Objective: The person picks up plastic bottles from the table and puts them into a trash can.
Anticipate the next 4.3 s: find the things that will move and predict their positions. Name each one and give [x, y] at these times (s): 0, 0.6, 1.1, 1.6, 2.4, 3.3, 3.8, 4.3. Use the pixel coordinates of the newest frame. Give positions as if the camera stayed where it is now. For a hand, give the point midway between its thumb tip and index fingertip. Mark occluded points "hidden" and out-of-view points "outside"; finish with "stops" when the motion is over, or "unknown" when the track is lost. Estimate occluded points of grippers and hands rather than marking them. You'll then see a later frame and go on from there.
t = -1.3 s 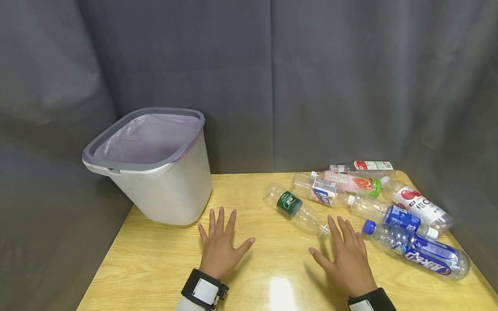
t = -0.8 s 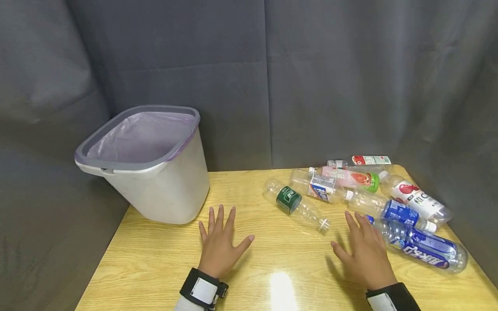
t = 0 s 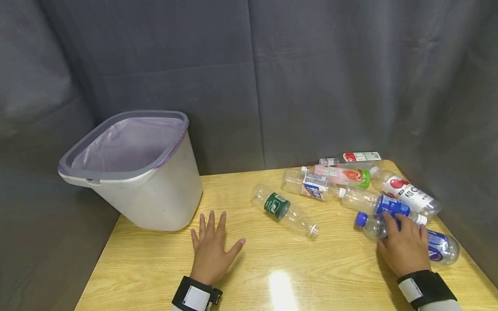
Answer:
blue-capped bottle with dark blue label: [414, 240] [403, 235] [337, 226] [296, 238] [274, 229] [186, 170] [127, 114] [123, 124]
right hand: [376, 223] [372, 223] [330, 213] [298, 221] [292, 216] [293, 210] [293, 212] [295, 214]

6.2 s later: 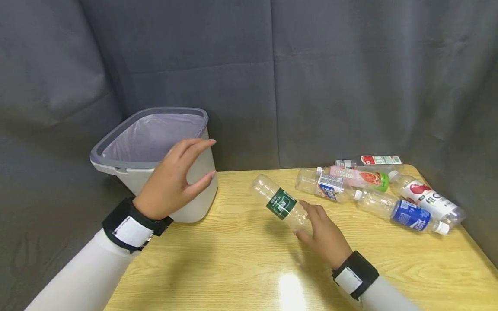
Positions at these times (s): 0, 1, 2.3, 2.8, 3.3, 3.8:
clear bottle with green label: [284, 206] [268, 223] [201, 172] [121, 131] [111, 112] [127, 120]
left hand: [218, 158] [262, 209] [205, 168] [139, 132] [122, 112] [136, 120]
right hand: [296, 212] [282, 230] [330, 213] [364, 207] [391, 203] [399, 210]

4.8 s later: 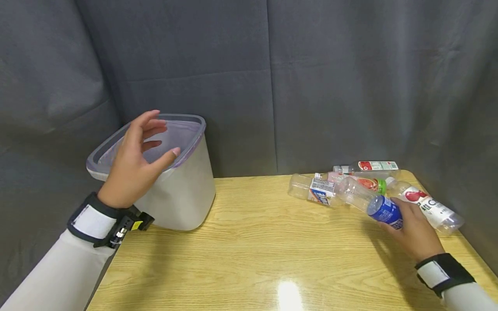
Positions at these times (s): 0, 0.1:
left hand: [175, 134] [185, 138]

